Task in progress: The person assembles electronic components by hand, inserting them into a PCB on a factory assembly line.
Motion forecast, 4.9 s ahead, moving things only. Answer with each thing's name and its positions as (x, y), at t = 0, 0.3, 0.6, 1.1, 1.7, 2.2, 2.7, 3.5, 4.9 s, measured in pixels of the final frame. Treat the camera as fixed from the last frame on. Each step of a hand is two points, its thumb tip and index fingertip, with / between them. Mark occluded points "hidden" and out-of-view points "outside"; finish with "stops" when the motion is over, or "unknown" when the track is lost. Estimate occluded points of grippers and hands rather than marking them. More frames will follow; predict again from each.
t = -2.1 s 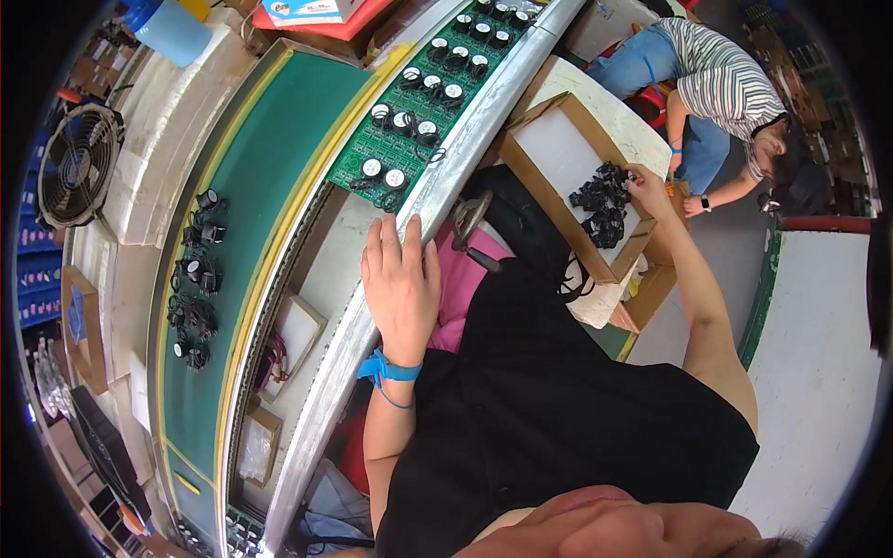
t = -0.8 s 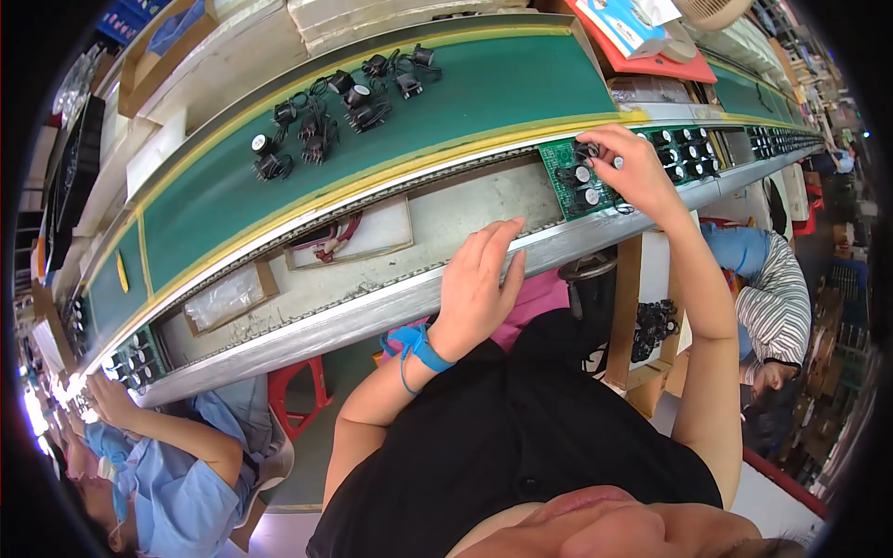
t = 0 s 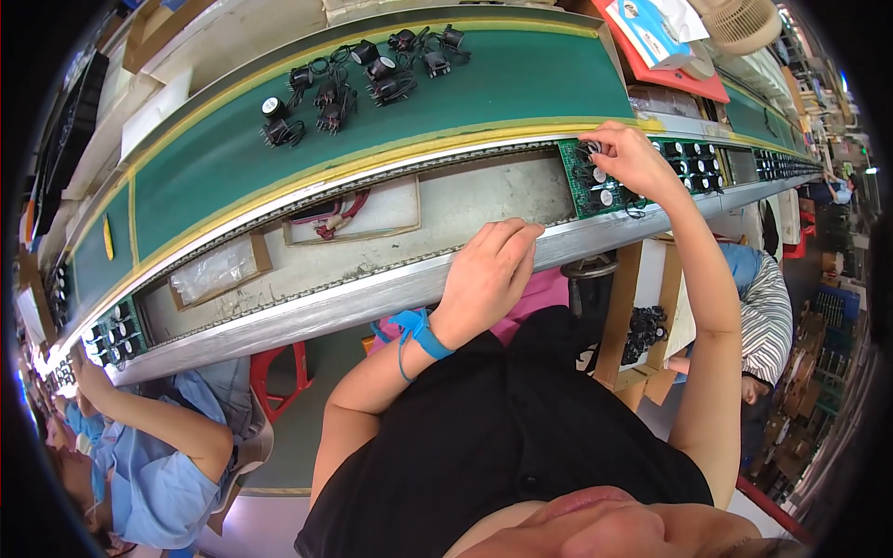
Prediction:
green circuit board panel: (649, 170) (649, 170) (649, 170) (649, 170) (711, 173) (741, 167) hidden hidden hidden
green circuit board panel: (113, 336) (113, 336) (113, 336) (113, 336) (113, 336) (113, 336) (113, 336) (113, 336) (272, 255)
left hand: (529, 250)/(540, 230) (532, 251)/(538, 233) (533, 253)/(539, 235) (514, 248)/(525, 233) (502, 245)/(511, 235) (492, 261)/(501, 245) (256, 313)/(237, 299) (251, 287)/(220, 276) (189, 311)/(179, 301)
right hand: (598, 158)/(583, 137) (595, 155)/(582, 137) (595, 160)/(580, 141) (546, 253)/(546, 222) (630, 199)/(636, 198) (678, 173)/(674, 155) (625, 118)/(618, 102) (575, 99)/(578, 74) (580, 91)/(574, 73)

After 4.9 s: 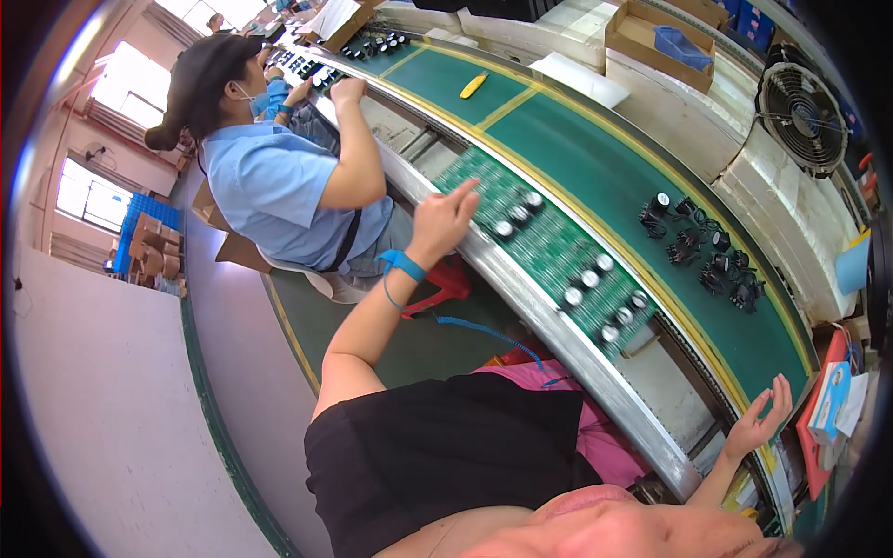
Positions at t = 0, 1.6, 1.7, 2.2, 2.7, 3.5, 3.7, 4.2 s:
green circuit board panel: (547, 251) (651, 353) (651, 354) (651, 354) (651, 354) (651, 354) (655, 362) (677, 389)
left hand: (476, 197)/(475, 183) (608, 346)/(610, 332) (605, 345)/(610, 332) unknown
right hand: (770, 395)/(779, 381) (706, 502)/(718, 486) (706, 502)/(717, 486) (705, 502)/(714, 486) (706, 502)/(714, 487) (702, 506)/(709, 493) (699, 511)/(708, 502) outside

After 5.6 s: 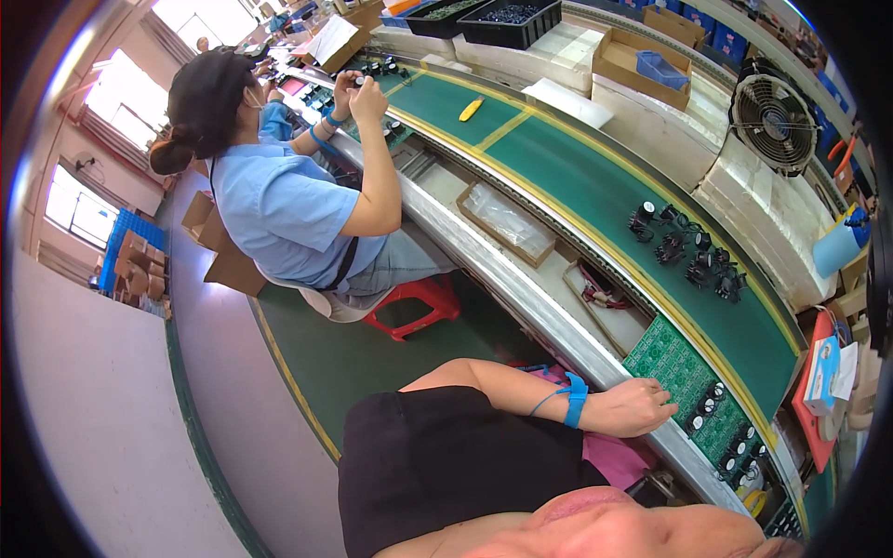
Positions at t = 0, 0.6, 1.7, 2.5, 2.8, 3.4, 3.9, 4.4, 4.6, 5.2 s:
green circuit board panel: (699, 400) (704, 413) stops
black wired component with white top: hidden hidden (666, 471) (727, 463) (724, 454) stops
black wired component with white top: hidden hidden hidden hidden hidden hidden hidden outside (626, 557) (641, 495)
left hand: (658, 421)/(669, 407) (650, 438)/(670, 425) (642, 478)/(672, 467) (652, 442)/(676, 433) (651, 413)/(669, 407) (647, 411)/(665, 408) (619, 300)/(629, 285) (623, 317)/(637, 288) (588, 227)/(592, 199) (630, 488)/(653, 482)
right hand: (699, 498)/(704, 495) outside (660, 478)/(676, 447) (707, 474)/(726, 457) (714, 463)/(727, 449) (712, 463)/(724, 449) (712, 544)/(729, 533) outside outside/(625, 556) (645, 501)/(658, 476)

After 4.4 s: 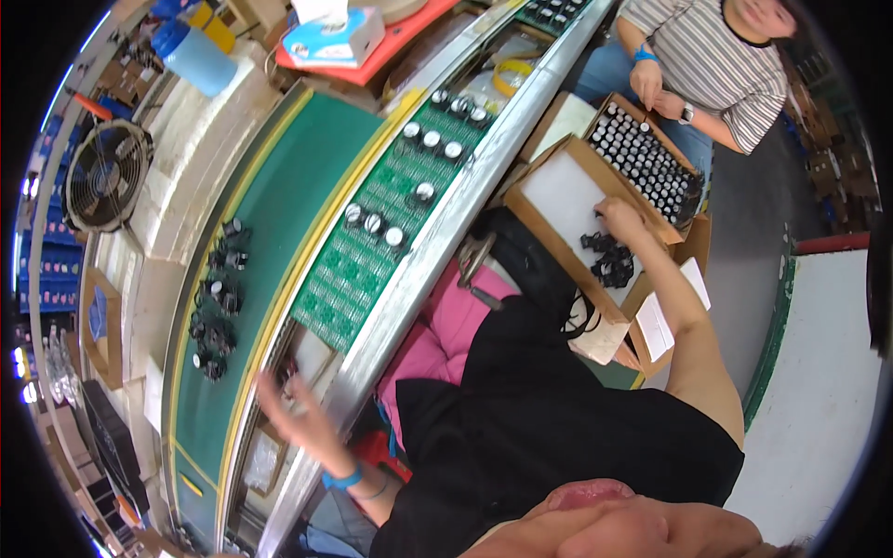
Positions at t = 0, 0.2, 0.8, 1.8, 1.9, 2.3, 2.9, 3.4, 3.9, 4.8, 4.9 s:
black wired component with white top: (600, 211) (595, 210) (476, 322) (437, 337) (438, 339) (415, 166) (410, 181) (413, 185) (409, 183) (417, 162) (417, 162)
left hand: (291, 383)/(261, 374) (226, 454)/(206, 448) (471, 336)/(460, 307) (410, 334)/(443, 330) (410, 332)/(442, 328) (377, 348)/(363, 339) (371, 346)/(359, 338) (369, 345)/(361, 339) (365, 346)/(357, 339) (367, 340)/(356, 324) (367, 339)/(355, 323)
right hand: (605, 217)/(598, 212) (601, 223)/(594, 212) (484, 315)/(454, 294) (456, 338)/(420, 328) (460, 343)/(424, 333) (429, 172)/(412, 156) (425, 175)/(403, 168) (428, 180)/(407, 175) (425, 178)/(409, 177) (605, 194)/(600, 188) (603, 206)/(598, 203)

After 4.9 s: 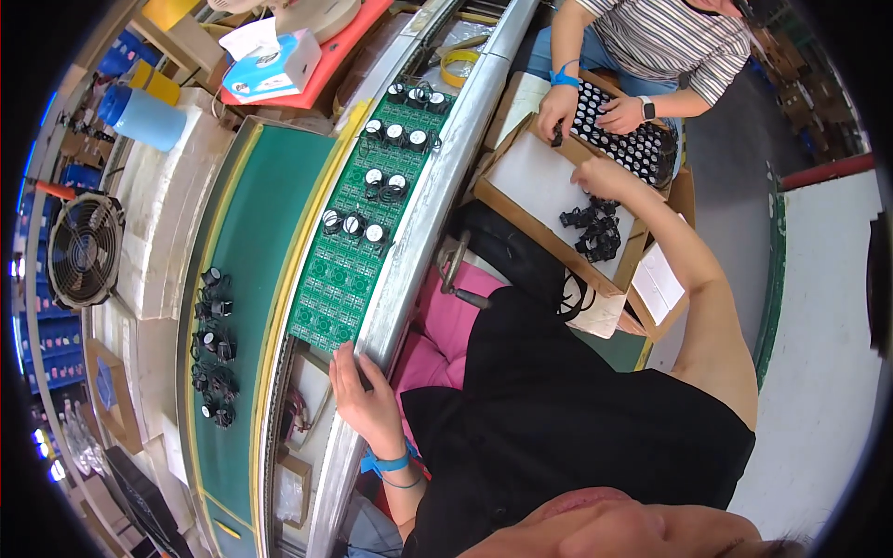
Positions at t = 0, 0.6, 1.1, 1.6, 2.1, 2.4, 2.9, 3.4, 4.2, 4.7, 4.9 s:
black wired component with white top: hidden (528, 215) (426, 336) (374, 257) (364, 162) (365, 162) (365, 166) (376, 125) stops
black wired component with white top: hidden hidden hidden hidden hidden hidden hidden hidden hidden (582, 184) (561, 180)
left hand: (361, 359)/(347, 345) (359, 357)/(341, 345) (423, 348)/(404, 316) (396, 353)/(369, 328) (378, 352)/(362, 340) (378, 350)/(363, 340) (376, 351)/(365, 342) (371, 353)/(362, 343) (384, 311)/(375, 299) unknown
right hand: (577, 181)/(571, 178) (531, 233)/(518, 203) (442, 342)/(418, 331) (395, 261)/(362, 246) (379, 159)/(361, 155) (374, 157)/(359, 156) (381, 150)/(369, 153) (402, 132)/(374, 126) (587, 188)/(576, 184) (587, 190)/(583, 184) (561, 188)/(556, 178)

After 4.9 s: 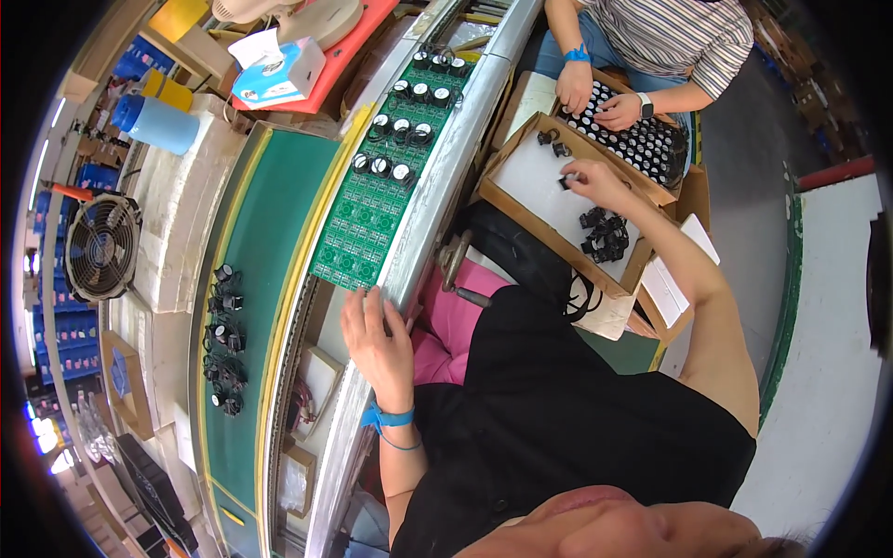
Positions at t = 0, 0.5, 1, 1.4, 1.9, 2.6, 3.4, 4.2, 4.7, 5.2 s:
black wired component with white top: (569, 180) (452, 301) (404, 303) (391, 218) (392, 218) (391, 224) (381, 223) stops
black wired component with white top: hidden hidden hidden hidden hidden hidden hidden (634, 110) (476, 253) (420, 306)
left hand: (391, 303)/(381, 289) (446, 313)/(431, 289) (405, 318)/(394, 297) (408, 303)/(386, 287) (411, 303)/(388, 288) (409, 304)/(388, 289) (400, 311)/(382, 291) (393, 316)/(377, 295) (481, 284)/(460, 249) (415, 312)/(398, 275)
right hand: (570, 188)/(565, 177) (460, 282)/(443, 285) (430, 297)/(397, 286) (414, 210)/(388, 202) (414, 206)/(388, 202) (409, 211)/(387, 208) (591, 166)/(590, 158) (629, 107)/(632, 120) (481, 252)/(491, 256) (439, 306)/(403, 294)

